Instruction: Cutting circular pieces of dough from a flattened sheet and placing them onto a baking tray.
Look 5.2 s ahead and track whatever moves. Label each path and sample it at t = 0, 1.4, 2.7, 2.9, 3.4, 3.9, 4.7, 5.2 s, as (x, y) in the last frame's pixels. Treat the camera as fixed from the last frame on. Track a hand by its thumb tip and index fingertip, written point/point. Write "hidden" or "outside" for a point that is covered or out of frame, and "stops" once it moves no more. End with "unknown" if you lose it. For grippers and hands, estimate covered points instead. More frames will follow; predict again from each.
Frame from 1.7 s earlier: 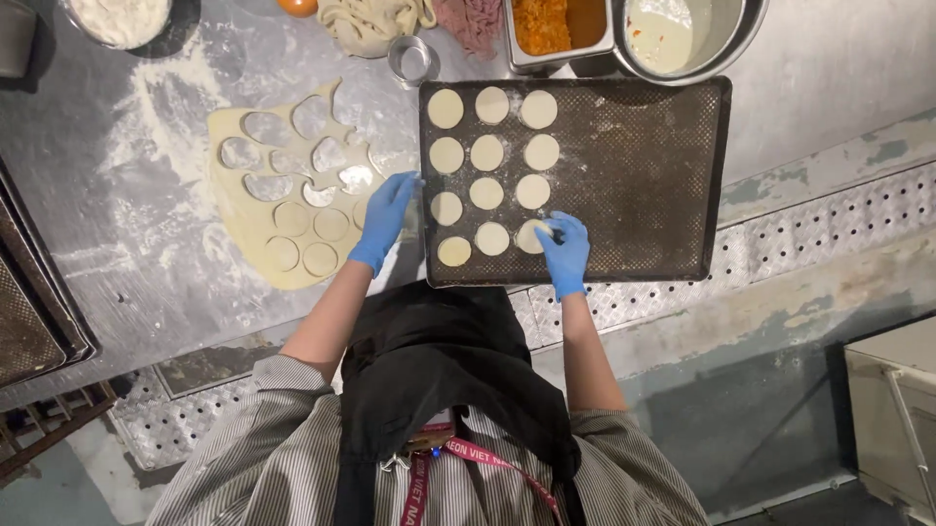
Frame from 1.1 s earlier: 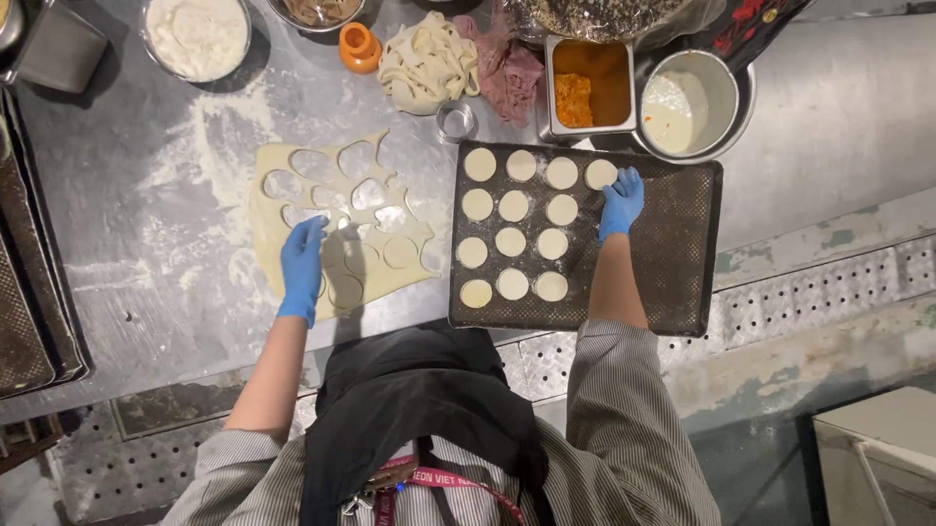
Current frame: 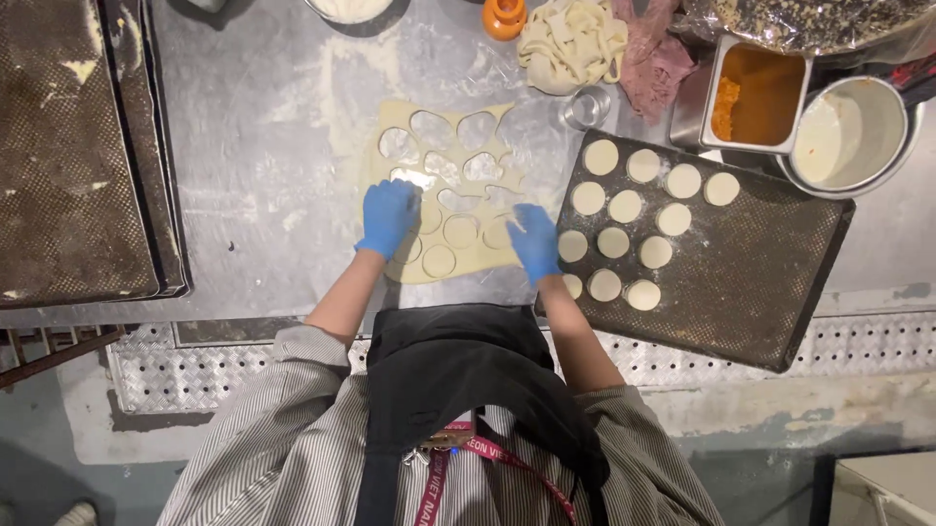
round dough piece: hidden hidden (564, 223) (701, 272) (766, 213) (780, 213) stops
round dough piece: (439, 260) (439, 260) (439, 260) (439, 260) (439, 260) (439, 260) (613, 259) (749, 259)
left hand: (418, 198)/(409, 194) (433, 207)/(433, 202) (550, 220)/(549, 203) (679, 267)/(682, 249) (480, 241)/(479, 230) (427, 247)/(428, 230) (440, 253)/(439, 250) (418, 241)/(416, 237)
right hand: (517, 218)/(528, 202) (671, 248)/(676, 236) (698, 307)/(718, 303) (704, 289)/(716, 277) (756, 215)/(782, 208) (512, 247)/(506, 234) (452, 275)/(452, 267) (738, 252)/(744, 248)

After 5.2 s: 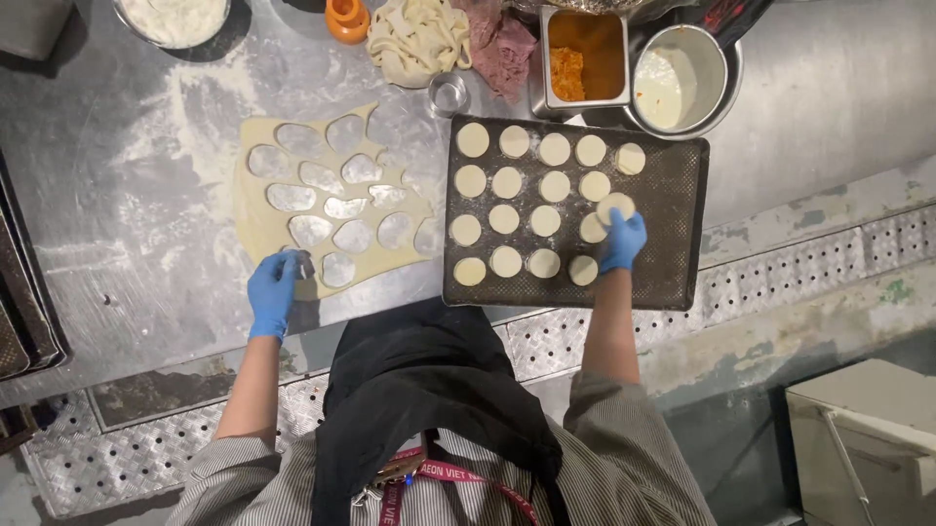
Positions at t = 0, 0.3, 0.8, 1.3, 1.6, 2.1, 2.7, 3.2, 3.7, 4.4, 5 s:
perforated baking tray: (575, 213) (575, 213) (575, 213) (575, 213) (575, 213) (573, 219) (676, 299) outside outside outside outside
dough sheet with round holes: (333, 199) (333, 199) (353, 213) (430, 18) (419, 12) hidden hidden hidden hidden hidden hidden
round dough piece: (591, 149) (591, 149) (591, 149) (591, 149) (591, 149) (600, 154) (741, 259) outside outside outside hidden
round dough piece: (594, 186) (594, 186) (594, 186) (594, 186) (594, 186) (601, 190) (718, 291) outside outside outside hidden
round dough piece: (594, 226) (594, 226) (594, 226) (594, 226) (594, 226) (597, 231) (686, 328) outside outside outside hidden
round dough piece: (584, 270) (584, 270) (584, 270) (584, 270) (584, 270) (587, 271) (662, 361) outside outside outside outside
round dough piece: (629, 158) (629, 158) (629, 158) (629, 158) (629, 158) (644, 165) (790, 302) outside outside outside hidden
round dough piece: (616, 209) (640, 188) (626, 196) (626, 196) (626, 196) (655, 200) (796, 347) outside outside outside hidden
left hand: (293, 258)/(291, 255) (281, 256)/(266, 251) (347, 223)/(329, 218) (407, 22)/outside (399, 85)/(402, 88) (466, 186)/(453, 197) (587, 200)/(600, 197) outside outside outside outside
right hand: (610, 206)/(616, 201) (613, 187)/(631, 181) (386, 223)/(389, 206) (415, 54)/(436, 10) (537, 163)/(547, 146) (612, 311)/(617, 305) (652, 429)/(661, 415) outside outside outside outside

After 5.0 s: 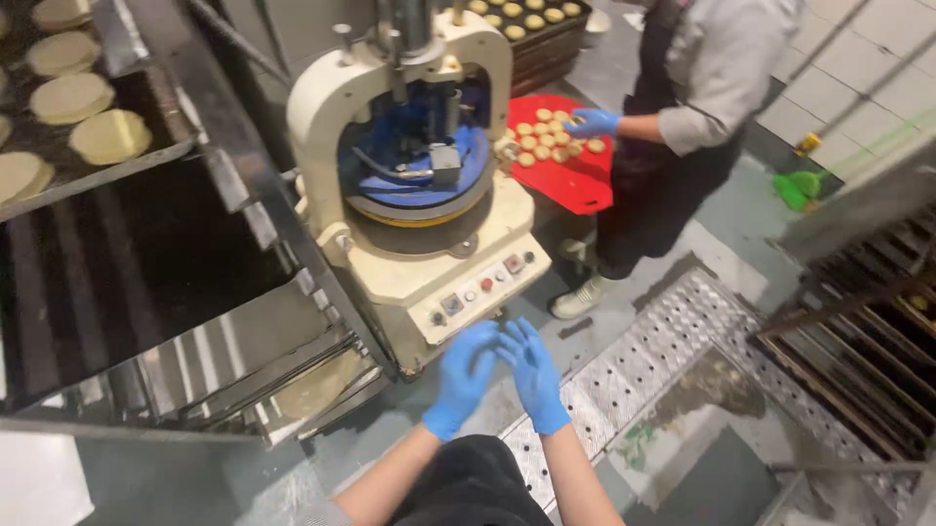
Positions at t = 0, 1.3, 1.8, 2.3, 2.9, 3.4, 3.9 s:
left hand: (482, 358)/(485, 338) (517, 493)/(511, 484) unknown
right hand: (540, 341)/(521, 326) outside outside outside outside outside outside

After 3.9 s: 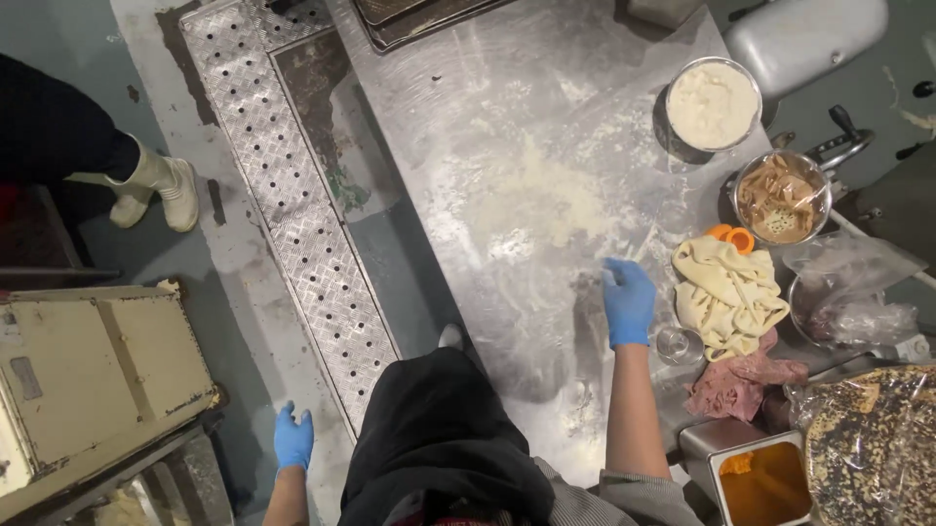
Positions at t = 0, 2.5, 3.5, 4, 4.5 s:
left hand: (307, 404)/(287, 395) outside outside outside outside
right hand: (607, 268)/(609, 257) (280, 483)/(274, 473) outside outside outside

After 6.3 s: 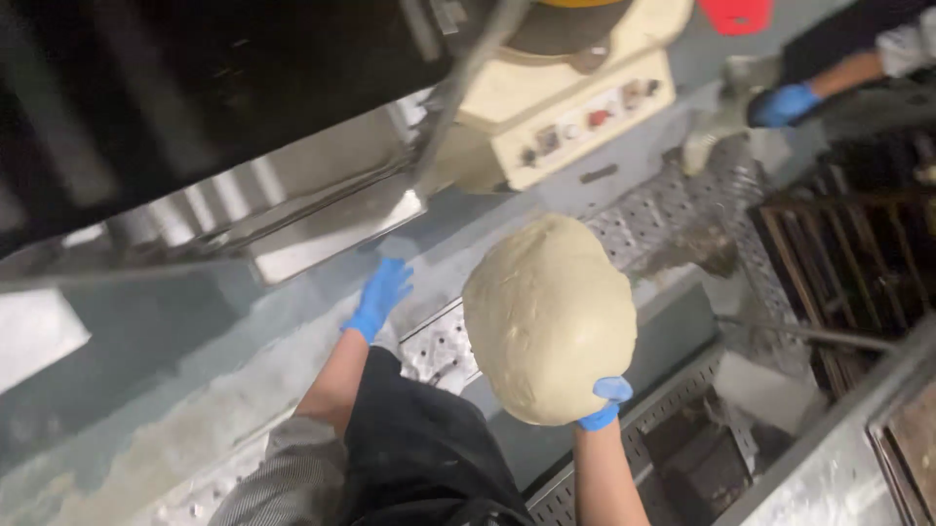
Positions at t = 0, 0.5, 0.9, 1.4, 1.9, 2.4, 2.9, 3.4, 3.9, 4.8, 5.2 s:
large lump of dough: (550, 319) outside outside outside outside stops
left hand: (402, 270)/(416, 273) (618, 492)/(618, 509) outside outside outside outside outside outside outside outside outside
right hand: (575, 312)/(553, 290) outside outside outside outside outside outside outside outside outside outside

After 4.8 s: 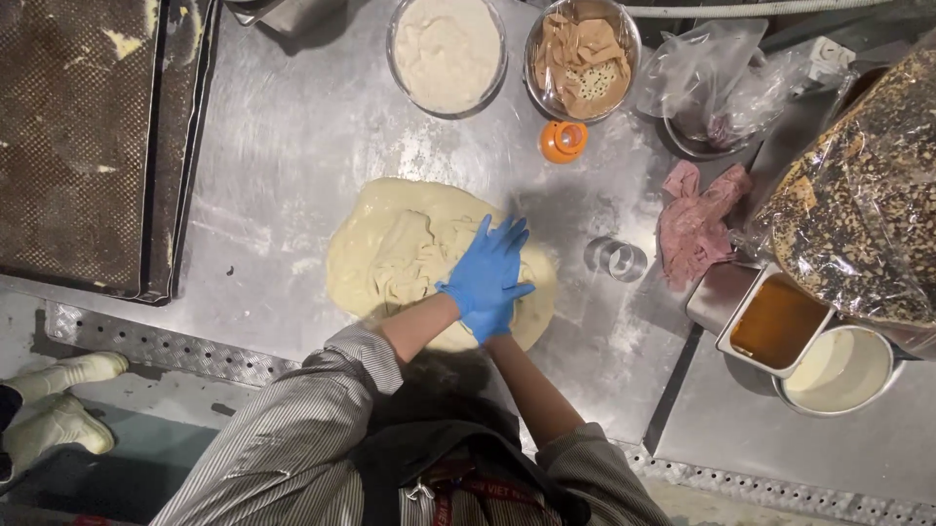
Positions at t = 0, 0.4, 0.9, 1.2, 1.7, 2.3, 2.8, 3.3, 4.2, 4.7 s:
pile of dough scraps: (436, 263) (448, 263) (438, 283) stops
left hand: (531, 289)/(524, 235) (469, 246)/(471, 193) (446, 251)/(430, 201) (427, 264)/(398, 207) (426, 294)/(395, 237) (422, 249)/(404, 205) (291, 356)/(281, 338) (256, 375)/(246, 361) (209, 348)/(203, 333) (204, 351)/(198, 336)
right hand: (437, 285)/(460, 247) (415, 246)/(427, 203) (439, 267)/(465, 225) (450, 279)/(493, 240) (437, 306)/(489, 278) (461, 244)/(480, 226) (433, 54)/(420, 27) (411, 64)/(398, 52) (515, 261)/(516, 247) (542, 197)/(544, 179)

